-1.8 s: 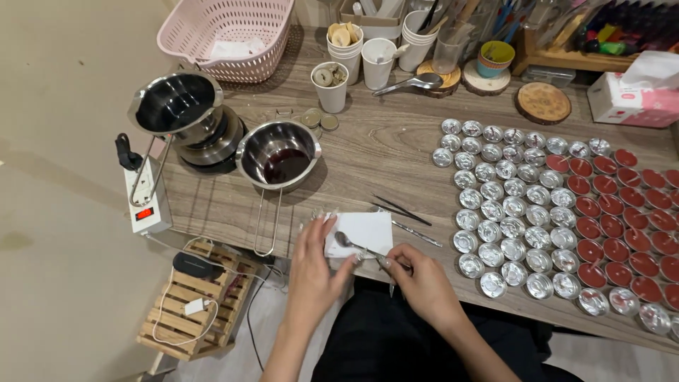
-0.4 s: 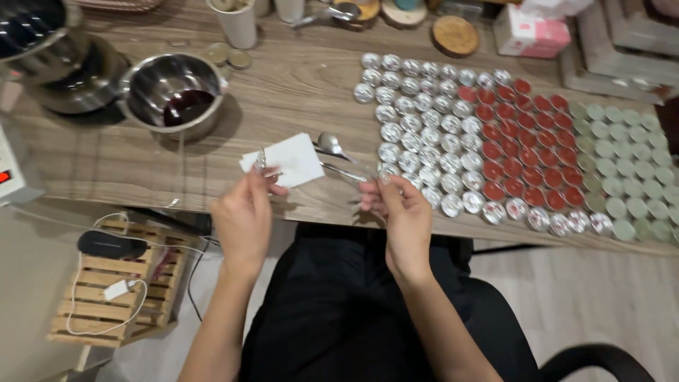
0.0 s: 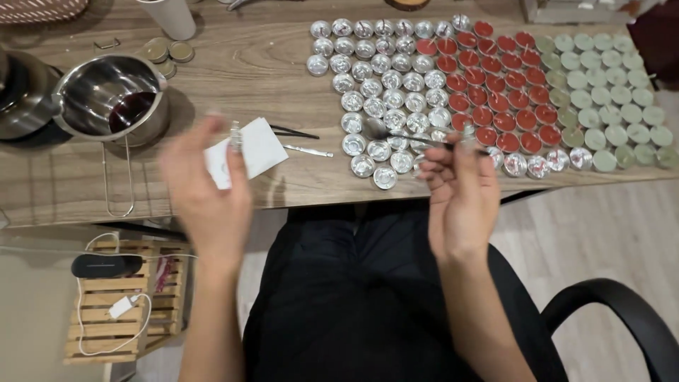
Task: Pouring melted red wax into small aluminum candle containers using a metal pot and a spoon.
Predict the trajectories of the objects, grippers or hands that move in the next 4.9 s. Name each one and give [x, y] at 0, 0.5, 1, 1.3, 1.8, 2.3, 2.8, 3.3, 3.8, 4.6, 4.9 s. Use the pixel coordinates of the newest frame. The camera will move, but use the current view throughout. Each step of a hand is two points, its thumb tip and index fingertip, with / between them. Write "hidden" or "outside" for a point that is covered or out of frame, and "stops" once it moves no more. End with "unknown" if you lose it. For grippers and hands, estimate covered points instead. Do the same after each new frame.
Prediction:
steel melting pot with wire handle: [110, 100] [110, 100] [120, 98] [121, 97] [234, 49] [518, 73] [589, 112] [618, 113] [623, 114] [630, 117] [633, 113]
long thin metal spoon: [414, 138] [419, 137] [415, 155] [460, 170] [573, 211] [660, 210] outside [652, 154] [623, 161] [631, 160] [651, 149]
left hand: [231, 149]/[215, 128] [170, 189]/[131, 192] [130, 158]/[154, 147] [107, 144]/[141, 149] [219, 140]/[233, 159] [474, 146]/[464, 175] [531, 186]/[520, 203] [552, 181]/[542, 198] [560, 180]/[547, 194] [568, 180]/[554, 195] [570, 179]/[553, 196]
right hand: [464, 149]/[450, 141] [473, 149]/[453, 143] [467, 165]/[447, 156] [511, 184]/[494, 174] [622, 233]/[603, 223] outside outside outside [664, 166]/[638, 163] [677, 167]/[651, 165] outside/[671, 158]

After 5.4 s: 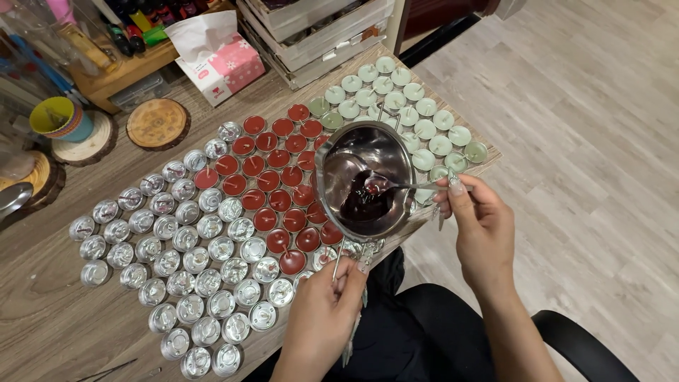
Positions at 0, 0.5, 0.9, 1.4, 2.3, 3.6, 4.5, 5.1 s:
steel melting pot with wire handle: [365, 181] [364, 183] [367, 183] [364, 179] [368, 181] [372, 183] [357, 184] [347, 180]
long thin metal spoon: [414, 187] [411, 187] [408, 195] [403, 198] [410, 199] [417, 187] [422, 194] [441, 199]
left hand: [362, 270]/[362, 291] [360, 271]/[363, 290] [362, 272]/[362, 293] [356, 268]/[353, 290] [364, 272]/[363, 285] [368, 275]/[366, 294] [356, 270]/[355, 292] [350, 264]/[348, 292]
right hand: [454, 185]/[439, 182] [447, 185]/[434, 180] [443, 188]/[428, 187] [439, 188]/[423, 191] [444, 188]/[429, 191] [455, 181]/[440, 178] [464, 187]/[450, 189] [488, 192]/[473, 194]

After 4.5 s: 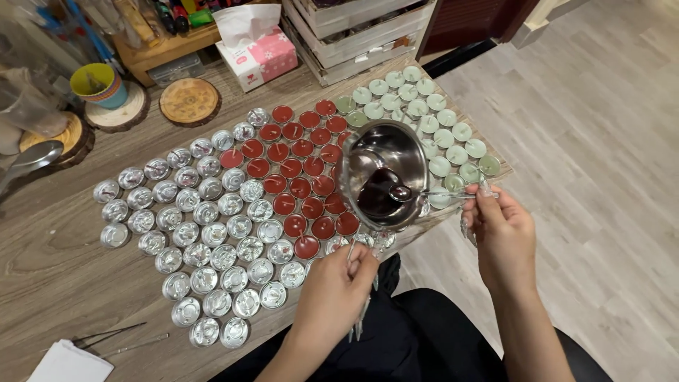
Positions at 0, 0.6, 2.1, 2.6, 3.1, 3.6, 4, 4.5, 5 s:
long thin metal spoon: [441, 194] [459, 201] [459, 201] [460, 206] [461, 217] [460, 219] [462, 219] stops
right hand: [484, 191]/[469, 192] [506, 199]/[491, 199] [508, 217]/[492, 212] [504, 226]/[491, 223] [504, 236]/[492, 233] stops

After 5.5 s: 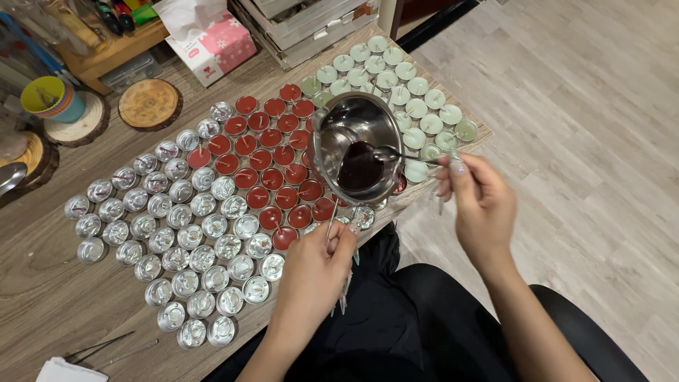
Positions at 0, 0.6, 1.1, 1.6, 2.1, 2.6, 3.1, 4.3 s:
long thin metal spoon: [416, 158] [409, 166] [441, 170] [441, 177] [453, 178] [449, 170] [444, 166] [442, 164]
left hand: [352, 231]/[350, 254] [353, 230]/[351, 252] [349, 228]/[348, 253] [350, 224]/[351, 243] [351, 227]/[352, 243] [355, 226]/[353, 234] stops
right hand: [456, 165]/[444, 158] [451, 155]/[436, 159] [482, 162]/[467, 165] [477, 178]/[462, 178] [499, 182]/[481, 181] [495, 175]/[478, 173] [487, 167]/[472, 166] [485, 165]/[468, 165]

